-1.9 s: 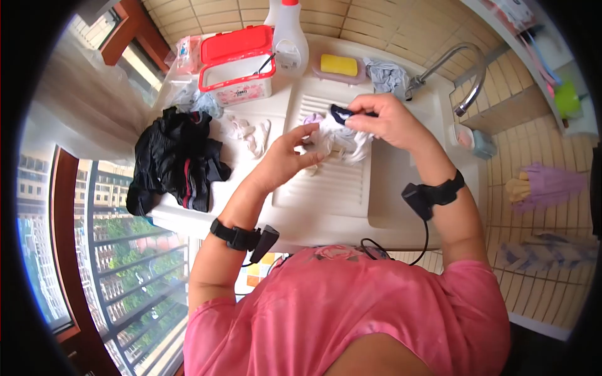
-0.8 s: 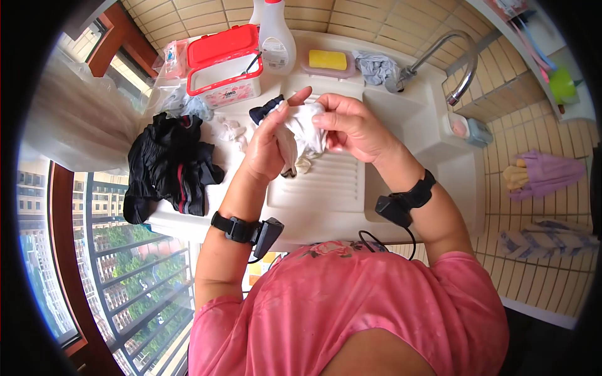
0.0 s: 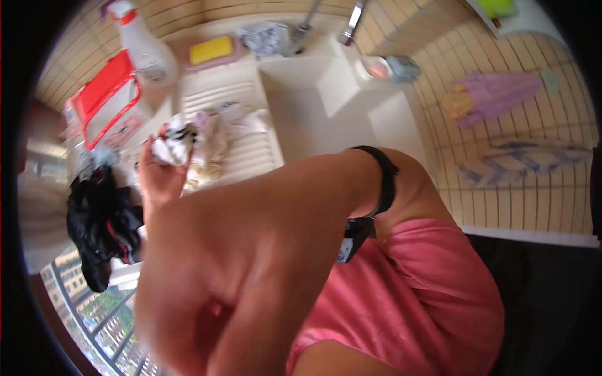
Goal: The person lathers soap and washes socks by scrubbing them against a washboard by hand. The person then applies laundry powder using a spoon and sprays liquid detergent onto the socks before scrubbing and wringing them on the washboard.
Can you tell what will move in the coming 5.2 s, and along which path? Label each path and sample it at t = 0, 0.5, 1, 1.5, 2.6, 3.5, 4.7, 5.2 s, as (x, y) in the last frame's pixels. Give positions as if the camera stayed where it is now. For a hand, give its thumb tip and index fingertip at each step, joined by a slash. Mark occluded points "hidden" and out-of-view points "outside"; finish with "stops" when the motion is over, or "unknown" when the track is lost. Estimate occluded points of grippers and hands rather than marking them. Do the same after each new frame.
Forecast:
white sock with navy stripes: (175, 145) (168, 151) (198, 148) (170, 157) (218, 129) (213, 133) stops
translucent spray bottle with red and white trigger: (148, 52) (148, 52) (148, 52) (145, 48) (291, 130) (278, 128) (272, 134) (271, 131)
left hand: (150, 140)/(163, 127) (155, 138)/(168, 128) (180, 128)/(193, 122) (152, 138)/(164, 133) (197, 114)/(210, 112) (199, 114)/(208, 115) (198, 116)/(207, 114) (203, 118)/(204, 113)
right hand: outside/(202, 363) outside (191, 127)/(190, 114) (116, 41)/(125, 16) (253, 132)/(244, 127) (234, 136)/(231, 127) (232, 149)/(231, 138) (237, 142)/(235, 132)

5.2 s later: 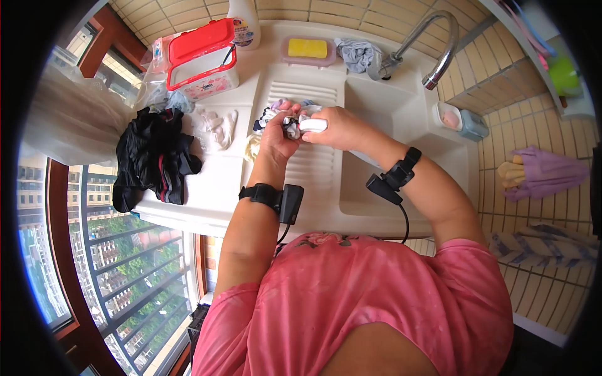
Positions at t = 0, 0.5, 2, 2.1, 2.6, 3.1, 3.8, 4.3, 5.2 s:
white sock with navy stripes: (290, 127) (237, 114) (254, 109) (259, 108) (326, 121) (269, 102) (319, 120) (277, 112) (235, 138)
translucent spray bottle with red and white trigger: (340, 141) (362, 138) (360, 128) (363, 133) (374, 142) (359, 129) (375, 126) (357, 135) (312, 133)
left hand: (285, 106)/(287, 102) (257, 102)/(259, 107) (268, 118)/(265, 116) (271, 120)/(267, 117) (324, 131)/(317, 123) (281, 101)/(281, 106) (316, 130)/(307, 123) (283, 123)/(270, 125) (230, 120)/(242, 127)
right hand: (309, 139)/(311, 129) (328, 129)/(331, 123) (320, 119)/(319, 111) (327, 125)/(327, 118) (341, 129)/(342, 125) (319, 111)/(319, 106) (342, 120)/(341, 115) (320, 126)/(319, 120) (292, 143)/(297, 133)

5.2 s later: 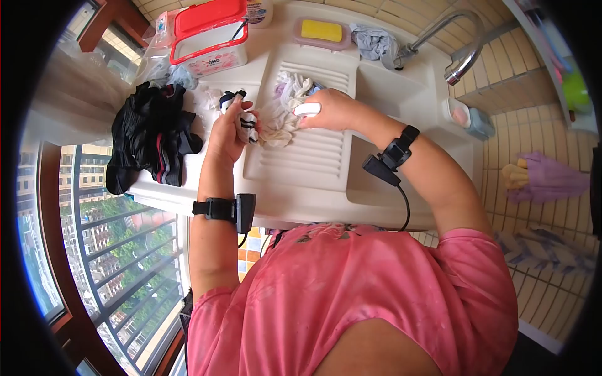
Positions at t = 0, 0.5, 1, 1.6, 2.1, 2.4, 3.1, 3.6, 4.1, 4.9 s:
white sock with navy stripes: (242, 117) (273, 107) (277, 109) (287, 106) (285, 87) (292, 86) (284, 90) (289, 90) (339, 114) hidden
translucent spray bottle with red and white trigger: (325, 117) (330, 121) (331, 123) (342, 125) (348, 129) (351, 63) outside (266, 15) stops
bunch of light-colored wet socks: (285, 103) (285, 103) (285, 103) (285, 103) (285, 103) (285, 103) (285, 103) (285, 103) (285, 103) (301, 86)
left hand: (238, 98)/(250, 105) (262, 85)/(277, 91) (265, 84)/(274, 92) (286, 91)/(298, 89) (299, 85)/(306, 88) (309, 98)/(309, 96) (298, 92)/(300, 93) (302, 96)/(305, 92) (327, 123)/(326, 109) (341, 97)/(337, 84)
right hand: (303, 125)/(308, 116) (304, 132)/(304, 123) (305, 133)/(310, 122) (304, 121)/(307, 110) (302, 123)/(299, 108) (292, 26)/(293, 15) outside (278, 12)/outside (347, 111)/(345, 106) (342, 96)/(343, 92)

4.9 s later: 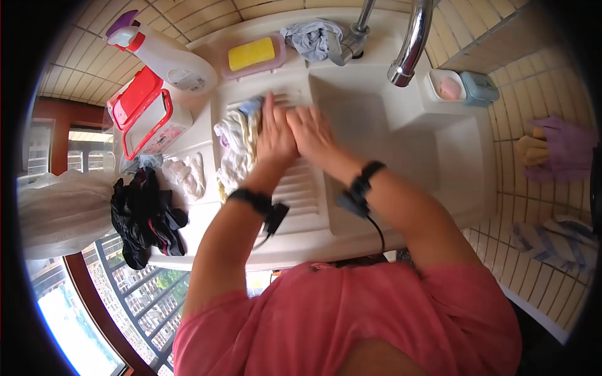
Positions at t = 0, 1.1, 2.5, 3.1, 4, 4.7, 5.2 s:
white sock with navy stripes: hidden hidden hidden (229, 207) (240, 197) (236, 173) (234, 170)
bunch of light-colored wet socks: (238, 143) (232, 109) stops
left hand: (294, 125)/(286, 111) (243, 164)/(235, 141) (250, 182)/(219, 149) (224, 207)/(215, 200) (231, 197)/(231, 192) (227, 171)/(223, 158) (238, 172)/(219, 144)
right hand: (292, 127)/(292, 121) (255, 199)/(253, 202) (228, 159)/(219, 149) (236, 184)/(229, 176) (233, 180)/(223, 168) (225, 158)/(224, 154) (223, 150)/(218, 141)

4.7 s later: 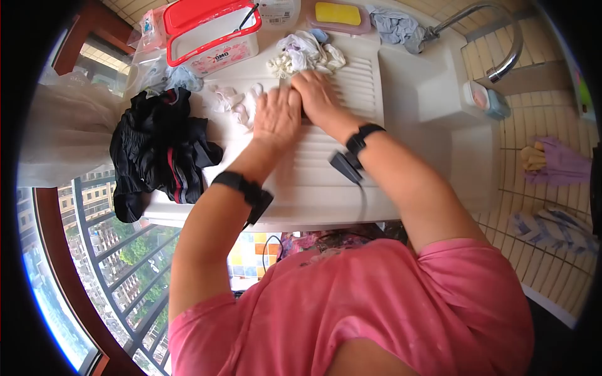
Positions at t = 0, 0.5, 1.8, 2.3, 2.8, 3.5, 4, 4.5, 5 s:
white sock with navy stripes: (304, 113) (304, 110) hidden (357, 141) (398, 143) (439, 147) (462, 144) (467, 145) (462, 145)
left hand: (296, 108)/(294, 95) (308, 112)/(297, 78) (319, 130)/(317, 89) (344, 147)/(349, 139) (432, 105)/(442, 122) (443, 125)/(446, 135) (462, 140)/(458, 140) (473, 134)/(466, 124) (466, 127)/(461, 122)
right hand: (296, 95)/(294, 91) (298, 85)/(295, 75) (315, 101)/(315, 77) (379, 136)/(370, 123) (445, 136)/(445, 122) (449, 124)/(444, 111) (483, 137)/(471, 125) (484, 127)/(473, 120) (479, 127)/(472, 124)

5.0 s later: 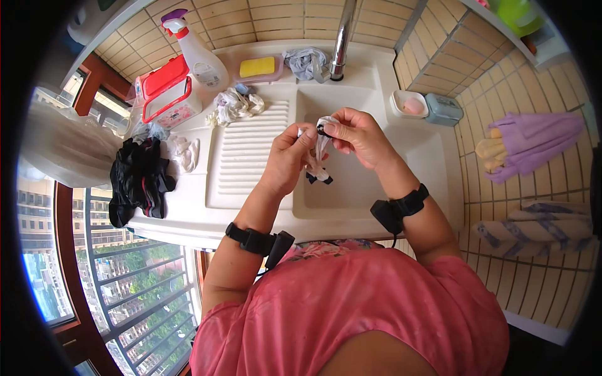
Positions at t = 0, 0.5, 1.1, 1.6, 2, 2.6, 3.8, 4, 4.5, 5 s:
white sock with navy stripes: (318, 150) (316, 140) (315, 136) (315, 136) (313, 134) (322, 150) (348, 172) (351, 172) (346, 145) (348, 146)
left hand: (315, 131)/(318, 128) (310, 123)/(316, 128) (306, 117)/(311, 123) (298, 106)/(312, 121) (299, 106)/(311, 119) (319, 125)/(325, 132) (350, 135)/(348, 140) (349, 127)/(346, 132) (318, 109)/(332, 119) (333, 130)/(343, 138)
right hand: (327, 125)/(330, 127) (338, 117)/(333, 124) (334, 118)/(334, 119) (319, 119)/(320, 117) (312, 119)/(313, 115) (325, 116)/(322, 109) (338, 127)/(336, 123) (345, 123)/(344, 118) (353, 152)/(341, 154) (332, 137)/(338, 142)

